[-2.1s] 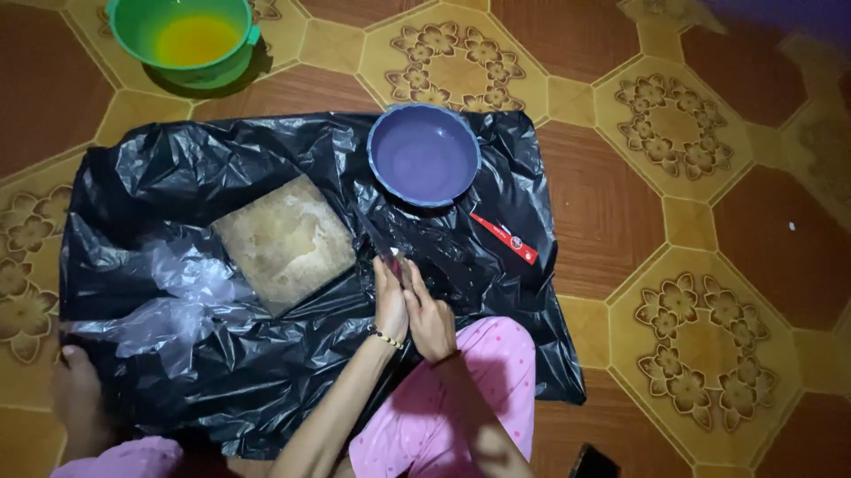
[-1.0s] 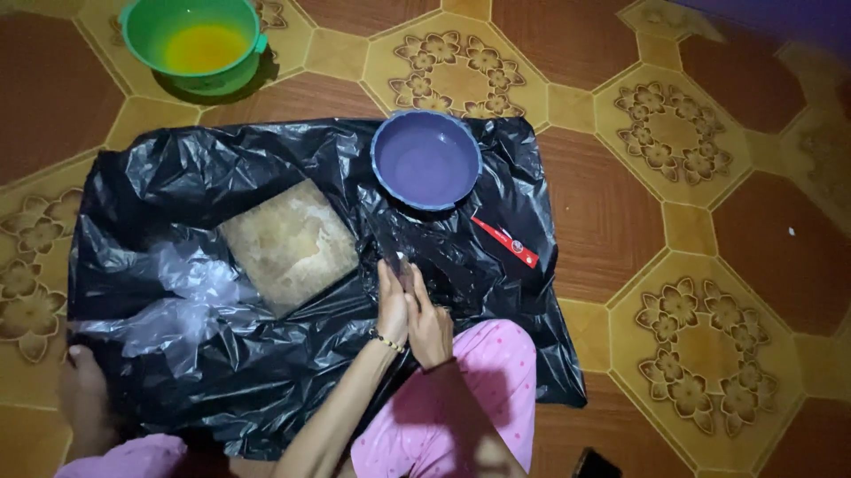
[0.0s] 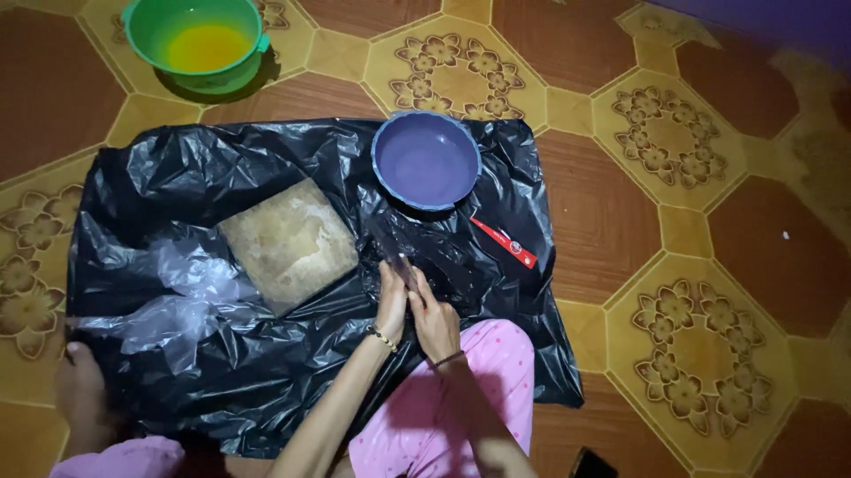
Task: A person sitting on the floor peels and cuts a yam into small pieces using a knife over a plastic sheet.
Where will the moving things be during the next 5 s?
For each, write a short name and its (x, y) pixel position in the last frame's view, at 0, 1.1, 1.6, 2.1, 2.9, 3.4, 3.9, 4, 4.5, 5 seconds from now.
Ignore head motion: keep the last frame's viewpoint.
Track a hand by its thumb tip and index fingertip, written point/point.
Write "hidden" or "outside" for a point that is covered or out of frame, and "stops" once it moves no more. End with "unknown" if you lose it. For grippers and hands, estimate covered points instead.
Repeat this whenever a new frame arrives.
knife with red and black handle: (407, 276) (407, 275) (415, 261) (414, 263) (415, 265) (418, 262) (438, 262) (439, 261) (440, 260) (407, 272)
short yam piece: (400, 271) (396, 268) (400, 270) (400, 265) (400, 267) (406, 264) (428, 256) (430, 256) (433, 254) (400, 270)
small black plastic bag: (431, 263) (431, 263) (431, 263) (431, 263) (431, 263) (431, 263) (431, 263) (414, 266) (417, 265) (403, 259)
left hand: (399, 264)/(402, 260) (394, 262)/(398, 259) (388, 260)/(397, 250) (386, 252)/(394, 244) (381, 254)/(394, 246) (389, 249)/(401, 241) (400, 284)/(369, 287) (387, 294)/(368, 293) (371, 282)/(365, 281) (337, 284)/(329, 291)
right hand: (414, 297)/(415, 272) (410, 290)/(406, 277) (427, 273)/(420, 308) (425, 287)/(413, 274) (428, 285)/(410, 286) (432, 276)/(429, 302) (444, 273)/(444, 267) (444, 270)/(444, 267) (447, 266)/(446, 265) (413, 288)/(415, 289)

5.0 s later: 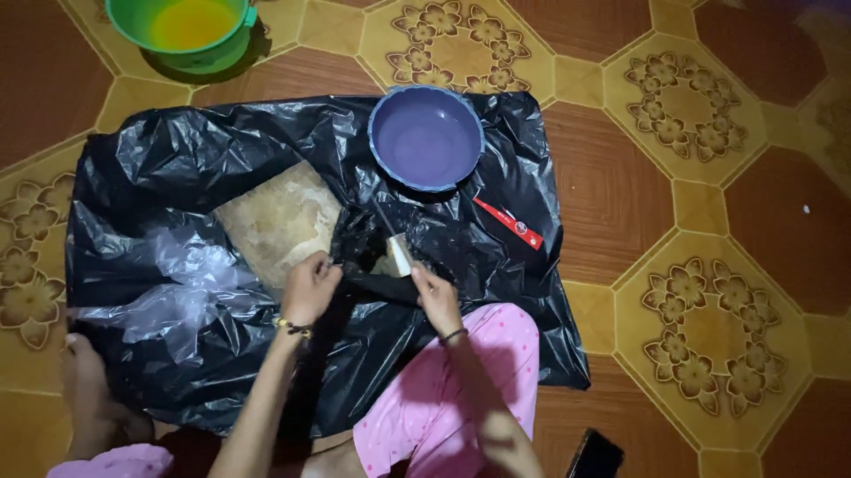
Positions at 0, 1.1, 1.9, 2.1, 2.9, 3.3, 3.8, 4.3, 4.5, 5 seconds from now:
left hand: (334, 271)/(326, 279) (379, 265)/(387, 254) (376, 263)/(378, 254) (378, 263)/(381, 256) (385, 266)/(383, 253) (389, 266)/(385, 253) (415, 292)/(379, 233) (399, 287)/(388, 240) stops
right hand: (412, 273)/(414, 274) (427, 273)/(416, 287) (412, 263)/(410, 285) (413, 264)/(413, 287) (410, 274)/(401, 262) (416, 264)/(410, 287) (416, 263)/(411, 285) (422, 260)/(412, 276) (426, 257)/(420, 281) (408, 273)/(408, 263)

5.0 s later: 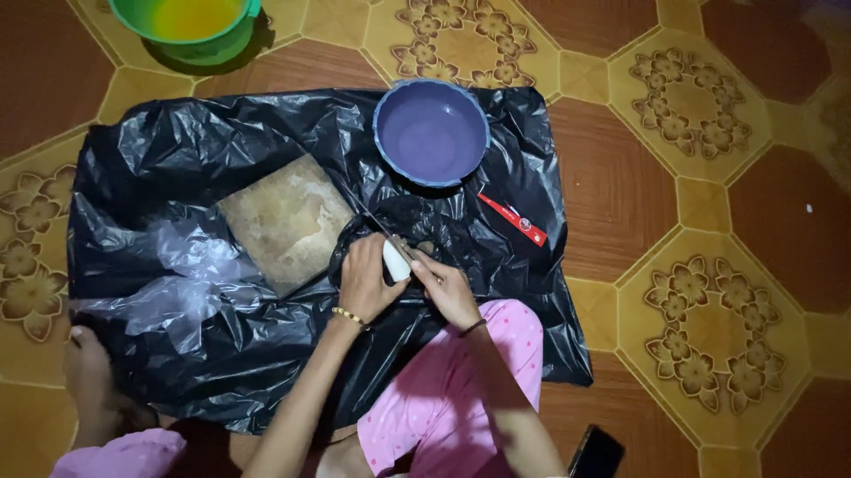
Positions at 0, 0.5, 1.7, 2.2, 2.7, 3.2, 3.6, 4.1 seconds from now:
knife with red and black handle: (407, 259) (423, 250) (410, 264) (408, 267) (406, 264) (415, 268) (418, 257) (421, 273)
short yam piece: (395, 260) (400, 259) (393, 263) (390, 261) (393, 263) (395, 263) (373, 245) (418, 151)
curled yam peel: hidden hidden hidden hidden hidden (420, 260) (417, 252) (394, 255)
left hand: (406, 282)/(389, 235) (401, 287)/(388, 238) (401, 291)/(386, 238) (390, 286)/(386, 238) (401, 286)/(387, 238) (401, 288)/(391, 238) (385, 272)/(361, 224) (418, 177)/(413, 127)
right hand: (413, 268)/(413, 259) (433, 252)/(424, 268) (421, 267)/(406, 279) (413, 282)/(409, 263) (416, 271)/(401, 276) (425, 267)/(427, 289) (426, 265)/(431, 282) (432, 265)/(401, 280)

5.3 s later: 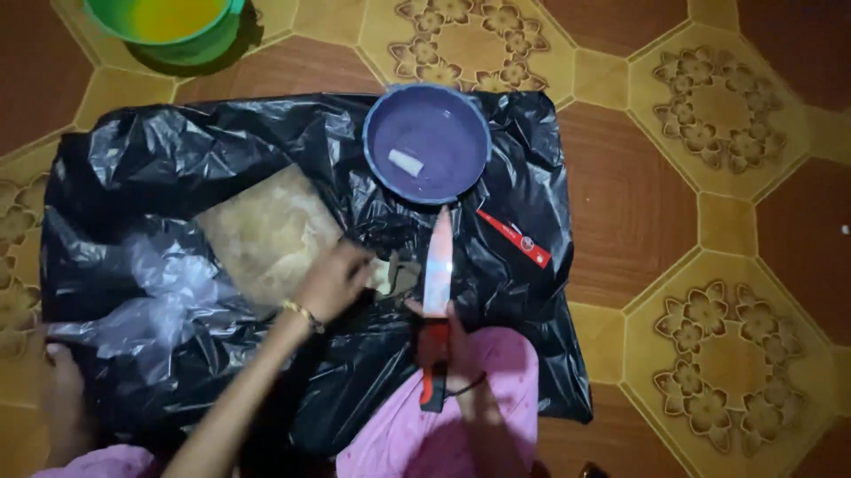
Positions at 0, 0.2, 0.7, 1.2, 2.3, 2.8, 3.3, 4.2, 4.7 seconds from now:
knife with red and black handle: (436, 305) (448, 312) (477, 309) (469, 312) (462, 313) (427, 295) (397, 301) stops
curled yam peel: (383, 275) (383, 275) (371, 255) (358, 276) stops
left hand: (367, 269)/(371, 259) (381, 320)/(379, 311) (396, 294)/(400, 263) (426, 266)/(428, 263) (371, 282)/(378, 257) (379, 298)/(376, 278) (372, 305)/(372, 280) (385, 301)/(378, 286) (383, 307)/(375, 292)
right hand: (447, 306)/(407, 304) (473, 290)/(457, 341) (500, 302)/(476, 340) (499, 297)/(473, 345) (483, 303)/(460, 350) (426, 338)/(419, 321) (400, 325)/(406, 313) (400, 322)/(411, 314) (401, 322)/(409, 321)

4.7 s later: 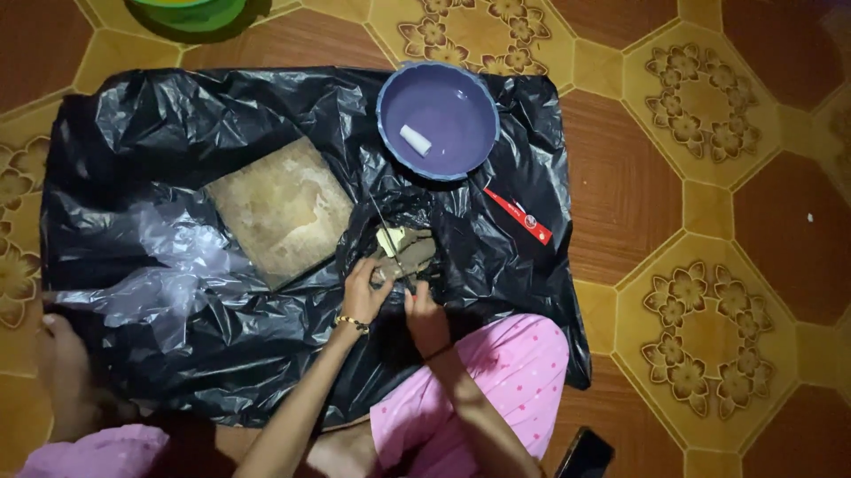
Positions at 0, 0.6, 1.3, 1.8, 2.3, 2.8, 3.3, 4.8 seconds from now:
knife with red and black handle: (402, 268) (401, 267) (456, 238) (446, 247) (423, 251) (430, 258) (417, 247) (416, 244)
left hand: (391, 279)/(383, 264) (387, 278)/(377, 269) (390, 253)/(394, 235) (409, 258)/(413, 237) (387, 254)/(384, 241) (389, 255)/(384, 245) (402, 257)/(391, 250) (393, 253)/(392, 245)
right hand: (407, 294)/(415, 293) (408, 290)/(415, 280) (451, 267)/(452, 248) (442, 278)/(445, 256) (429, 288)/(435, 270) (430, 297)/(432, 290) (420, 275)/(427, 270) (420, 278)/(426, 254)

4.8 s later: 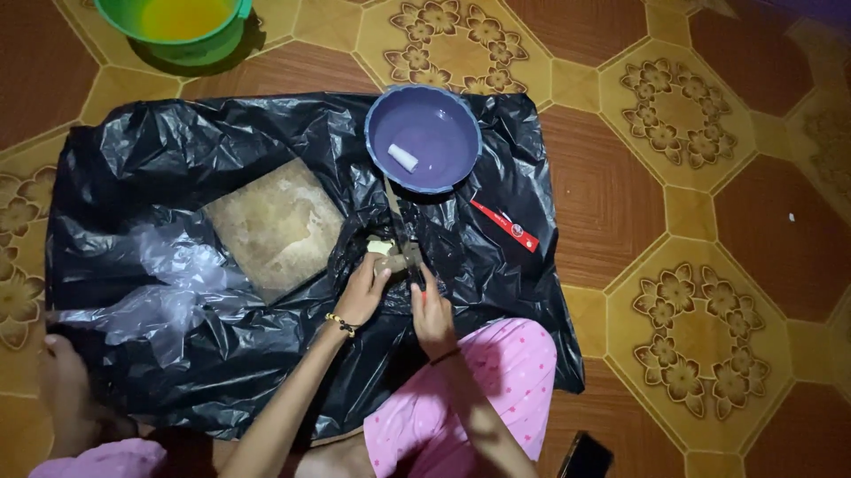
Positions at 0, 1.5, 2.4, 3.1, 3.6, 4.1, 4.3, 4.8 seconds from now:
long brown yam piece: (396, 262) (393, 262) (393, 266) (395, 268) (389, 268) (393, 270) (376, 265) (388, 263)
right hand: (415, 290)/(420, 266) (413, 290)/(419, 251) (407, 274)/(416, 252) (412, 277)/(414, 263) (416, 260)/(429, 248) (422, 265)/(426, 255) (437, 271)/(429, 255) (422, 279)/(416, 258)

